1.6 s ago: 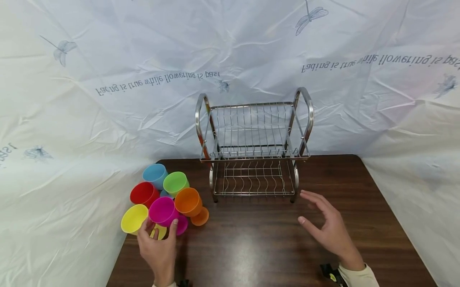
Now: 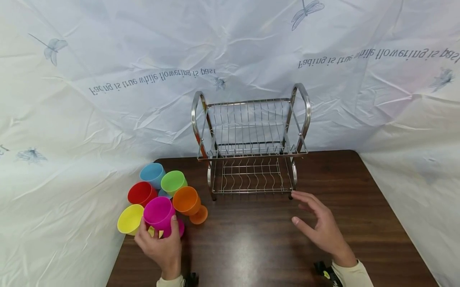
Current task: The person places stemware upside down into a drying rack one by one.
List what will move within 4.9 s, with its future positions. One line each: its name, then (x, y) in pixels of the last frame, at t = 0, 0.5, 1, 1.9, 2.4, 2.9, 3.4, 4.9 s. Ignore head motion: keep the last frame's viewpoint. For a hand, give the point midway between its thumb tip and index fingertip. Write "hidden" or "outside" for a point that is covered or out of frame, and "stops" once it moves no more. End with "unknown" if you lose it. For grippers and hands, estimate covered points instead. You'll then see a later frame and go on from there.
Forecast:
magenta plastic goblet: (162, 216) (167, 219) (185, 219) (230, 223) (241, 224) (244, 224) (245, 221) (238, 210)
left hand: (159, 217) (164, 219) (184, 218) (236, 225) (251, 227) (255, 227) (253, 224) (232, 212)
right hand: (295, 209) (292, 208) (287, 207) (271, 218) (260, 225) (257, 225) (258, 223) (262, 214)

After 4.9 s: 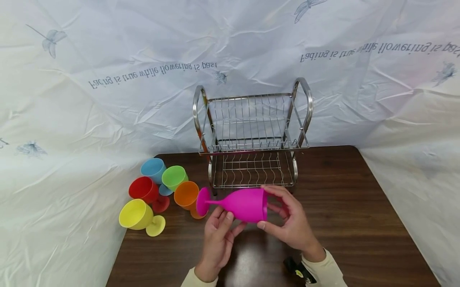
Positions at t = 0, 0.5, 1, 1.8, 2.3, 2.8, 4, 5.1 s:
magenta plastic goblet: (240, 204) (238, 205) (238, 203) (219, 172) (231, 135) (255, 116) (277, 121) (278, 122)
left hand: (234, 207) (233, 208) (233, 205) (212, 170) (227, 132) (255, 112) (281, 117) (263, 110)
right hand: (264, 208) (264, 208) (265, 206) (291, 184) (298, 173) stops

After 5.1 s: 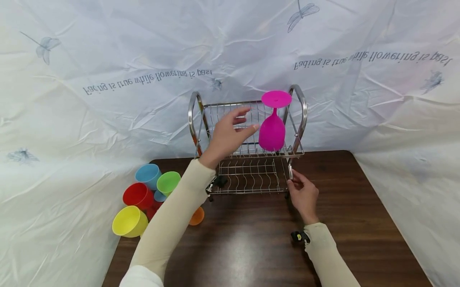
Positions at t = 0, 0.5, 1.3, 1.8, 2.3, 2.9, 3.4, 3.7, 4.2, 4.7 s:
orange plastic goblet: (196, 214) (196, 214) (196, 214) (196, 214) (181, 203) (184, 201) (189, 201) (192, 204) (204, 206) (230, 208)
left hand: (257, 116) (219, 148) (174, 197) (176, 204) (183, 205) (186, 206) (187, 207) (193, 210) (208, 211) (235, 214)
right hand: (294, 175) (294, 175) (294, 177) (294, 177) (294, 177) (293, 177) (294, 177) (293, 178) (289, 186) (262, 208)

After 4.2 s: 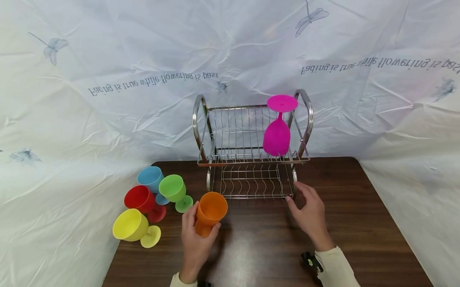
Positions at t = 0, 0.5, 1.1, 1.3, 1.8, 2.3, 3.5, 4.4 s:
orange plastic goblet: (210, 213) (236, 216) (245, 221) (246, 221) (245, 218) (244, 208) (238, 213) (226, 187)
left hand: (210, 215) (238, 220) (252, 225) (252, 225) (250, 223) (234, 225) (234, 216) (221, 189)
right hand: (293, 192) (266, 215) (257, 225) (257, 225) (260, 222) (265, 212) (262, 215) (282, 197)

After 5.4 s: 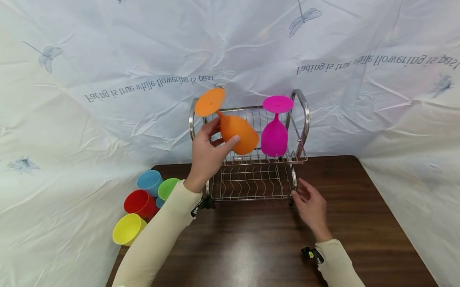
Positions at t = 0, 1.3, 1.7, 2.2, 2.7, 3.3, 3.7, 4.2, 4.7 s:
orange plastic goblet: (234, 129) (248, 133) stops
green plastic goblet: (168, 189) (168, 189) (168, 189) (168, 189) (168, 189) (168, 189) (168, 189) (164, 199) (164, 198)
left hand: (233, 126) (250, 131) (250, 131) (242, 128) (201, 152) (163, 192) (165, 198) (169, 198) (170, 198)

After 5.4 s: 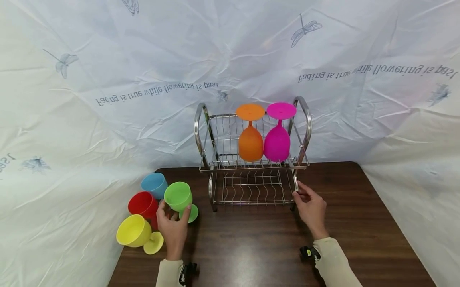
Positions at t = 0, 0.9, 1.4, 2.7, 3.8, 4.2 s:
green plastic goblet: (180, 199) (205, 209) (227, 210) (244, 214) (236, 211) (234, 210)
left hand: (178, 203) (206, 211) (230, 214) (252, 220) (234, 208) (234, 207)
right hand: (300, 188) (294, 192) (274, 205) (261, 216) (269, 204) (268, 203)

